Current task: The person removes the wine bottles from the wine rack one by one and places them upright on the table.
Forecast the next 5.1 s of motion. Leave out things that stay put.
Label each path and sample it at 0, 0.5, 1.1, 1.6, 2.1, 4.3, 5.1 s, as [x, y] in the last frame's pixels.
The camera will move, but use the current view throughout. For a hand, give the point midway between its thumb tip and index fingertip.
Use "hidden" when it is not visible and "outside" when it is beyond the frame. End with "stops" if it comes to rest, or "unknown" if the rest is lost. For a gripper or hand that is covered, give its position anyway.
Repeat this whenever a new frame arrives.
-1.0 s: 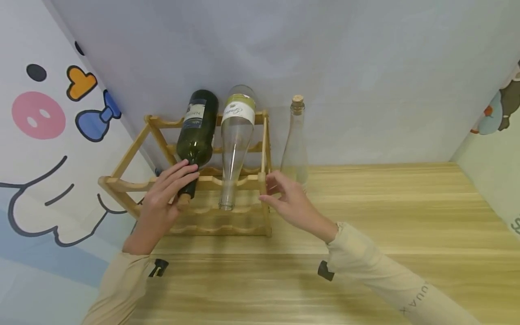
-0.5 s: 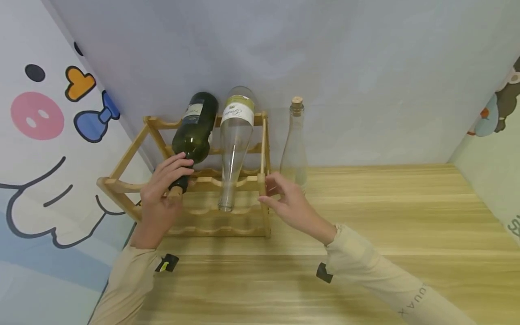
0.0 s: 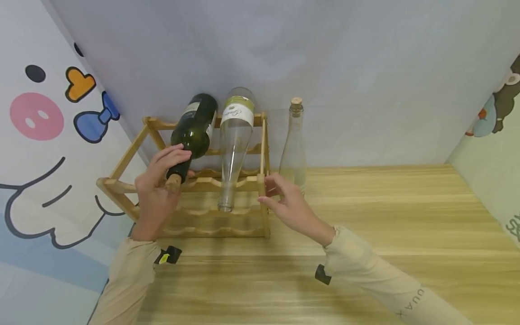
dark green wine bottle with cork: [193, 135] [193, 132] [187, 138] [181, 142] [161, 136] hidden hidden
left hand: [189, 161] [192, 154] [181, 142] [168, 138] [140, 122] unknown

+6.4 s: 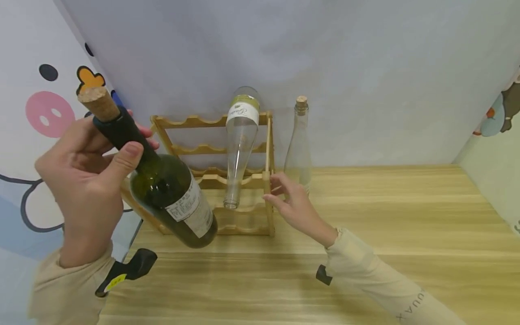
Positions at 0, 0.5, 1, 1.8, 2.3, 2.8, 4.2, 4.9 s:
dark green wine bottle with cork: [164, 185] [171, 197] [175, 204] [183, 211] [187, 217] [188, 224] [197, 231] [198, 235]
left hand: [138, 132] [148, 148] [156, 158] [168, 170] [174, 177] [176, 186] [186, 198] [188, 203]

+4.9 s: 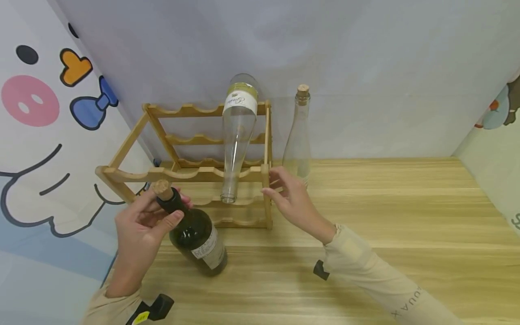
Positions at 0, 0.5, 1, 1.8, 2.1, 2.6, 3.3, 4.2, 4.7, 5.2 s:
right hand: [260, 182] [261, 182] [260, 182] [265, 182] [272, 179] [268, 183] [241, 193] [197, 203] [178, 209] [173, 211]

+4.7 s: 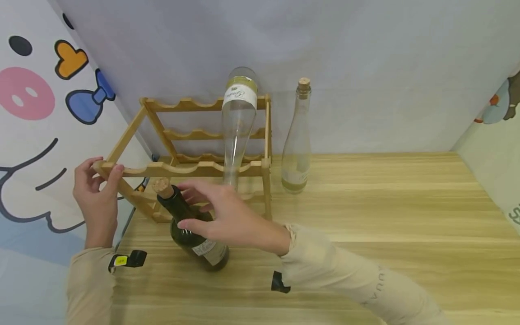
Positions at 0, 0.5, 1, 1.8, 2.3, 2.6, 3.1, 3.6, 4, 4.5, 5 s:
dark green wine bottle with cork: [195, 231] [195, 230] [194, 230] [195, 232] [198, 234] [206, 237] [223, 234] [240, 229] [253, 226] [267, 221] [279, 214]
right hand: [178, 204] [172, 206] [171, 207] [171, 208] [174, 210] [181, 214] [201, 212] [220, 207] [235, 203] [251, 197] [266, 189]

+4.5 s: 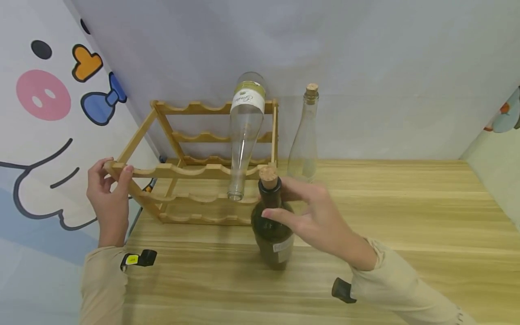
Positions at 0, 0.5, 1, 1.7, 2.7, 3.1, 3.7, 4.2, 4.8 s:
dark green wine bottle with cork: [273, 224] [286, 217] [294, 208] [304, 195] [317, 183] [322, 174] [327, 166] [334, 160] [343, 154]
right hand: [258, 200] [272, 192] [282, 183] [296, 170] [309, 154] [314, 145] [320, 136] [327, 129] [336, 124]

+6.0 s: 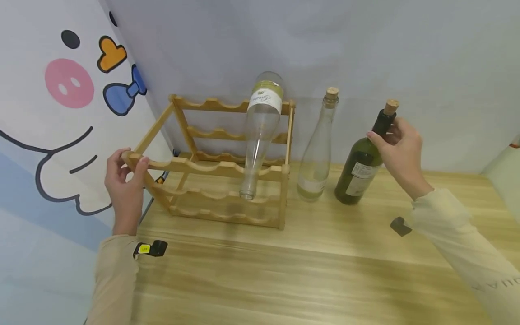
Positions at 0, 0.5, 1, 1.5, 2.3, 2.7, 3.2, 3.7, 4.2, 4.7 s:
left hand: [143, 155] [142, 154] [140, 154] [139, 149] [180, 148] [201, 148] [239, 162] [254, 171] [257, 171] [259, 170]
right hand: [363, 129] [372, 129] [375, 137] [363, 144] [324, 153] [304, 163] [281, 175] stops

